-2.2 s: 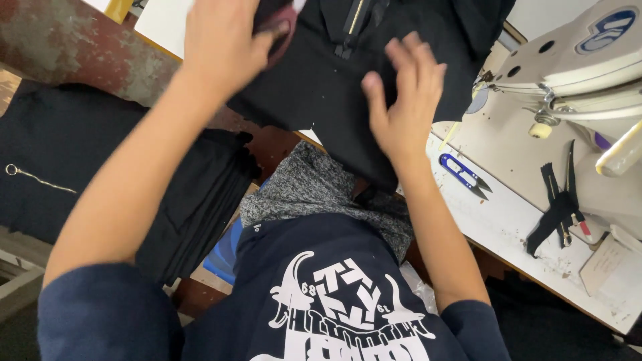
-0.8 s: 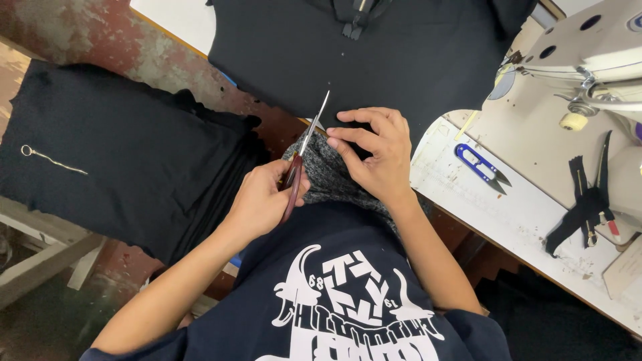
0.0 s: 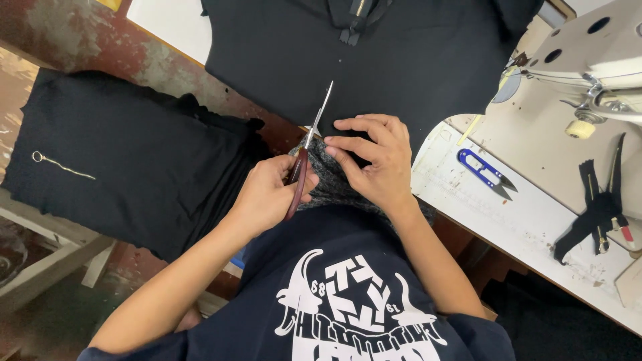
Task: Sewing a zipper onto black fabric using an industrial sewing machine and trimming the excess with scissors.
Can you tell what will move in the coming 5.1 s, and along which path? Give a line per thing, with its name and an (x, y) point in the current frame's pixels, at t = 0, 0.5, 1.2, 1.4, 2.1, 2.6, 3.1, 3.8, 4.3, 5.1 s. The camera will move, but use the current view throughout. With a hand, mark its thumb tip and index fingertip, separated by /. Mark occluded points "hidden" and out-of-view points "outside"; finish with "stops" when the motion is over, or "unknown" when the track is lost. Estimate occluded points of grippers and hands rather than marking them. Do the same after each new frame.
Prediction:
maroon-handled scissors: (307, 146) (307, 145) (317, 128) (317, 127) (321, 117) (324, 108) (328, 105) (328, 103) (330, 102) (331, 98)
left hand: (317, 179)/(314, 179) (319, 176)/(314, 174) (328, 162)/(324, 168) (326, 162)/(323, 169) (337, 155)/(328, 158) (343, 147)/(328, 154) (345, 148)/(332, 154) (342, 150)/(335, 149) (346, 149)/(336, 152) (343, 145)/(336, 145)
right hand: (329, 144)/(327, 143) (330, 143)/(327, 142) (331, 145)/(330, 143) (331, 146)/(330, 144) (330, 146)/(332, 145) (333, 146)/(336, 146) (335, 145)/(338, 145) (350, 143)/(355, 140) stops

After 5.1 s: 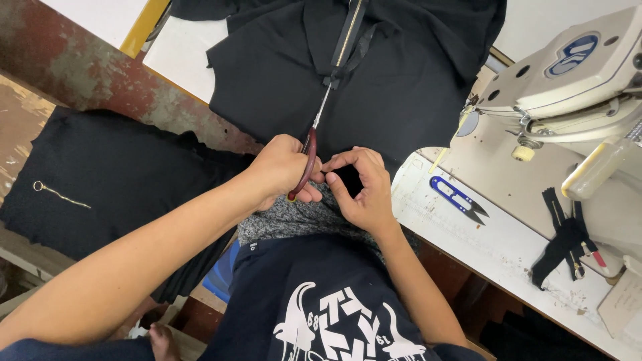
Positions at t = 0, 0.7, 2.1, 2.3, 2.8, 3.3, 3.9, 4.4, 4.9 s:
black garment with zipper: (353, 75) (353, 75) (319, 3) (301, 34) (381, 66) (415, 74) (413, 53) (440, 55) (415, 58)
maroon-handled scissors: (313, 130) (180, 214) hidden (195, 230) stops
blue thread snips: (458, 201) (449, 197) (363, 165) (371, 215) (327, 98) (411, 30) (422, 146) (463, 158) (447, 162)
left hand: (323, 170)/(318, 171) (175, 241)/(172, 215) (333, 173)/(348, 158) (330, 215)/(376, 190) (340, 117)/(354, 66) (406, 32)/(431, 35) (418, 135)/(444, 133) (462, 172)/(473, 134) (444, 168)/(442, 150)
right hand: (326, 171)/(333, 169) (460, 197)/(453, 191) (318, 68)/(268, 64) (295, 80)/(260, 113) (438, 170)/(384, 158) (475, 184)/(471, 165) (466, 155)/(462, 147) (484, 168)/(504, 153) (459, 170)/(479, 152)

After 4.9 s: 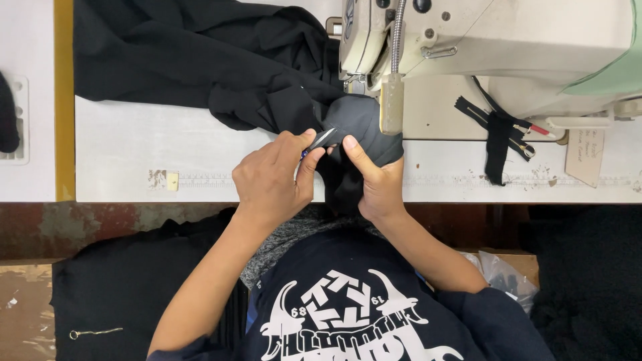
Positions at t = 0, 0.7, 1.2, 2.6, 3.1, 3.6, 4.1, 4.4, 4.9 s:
blue thread snips: (315, 144) (321, 147) (320, 145) (321, 174) (300, 147) (297, 133) (316, 163) stops
left hand: (319, 149)/(310, 136) (319, 153)/(313, 143) (320, 150)/(310, 141) (337, 176)/(320, 164) (298, 147)/(308, 129) (310, 133)/(295, 110) (327, 165)/(314, 156) (330, 163)/(318, 152) (330, 157)/(324, 151)
right hand: (344, 138)/(353, 114) (348, 140)/(357, 116) (346, 142)/(354, 119) (353, 139)/(349, 125) (340, 143)/(337, 135) (343, 134)/(342, 120) (341, 142)/(339, 128) (342, 142)/(340, 125) (347, 141)/(347, 122)

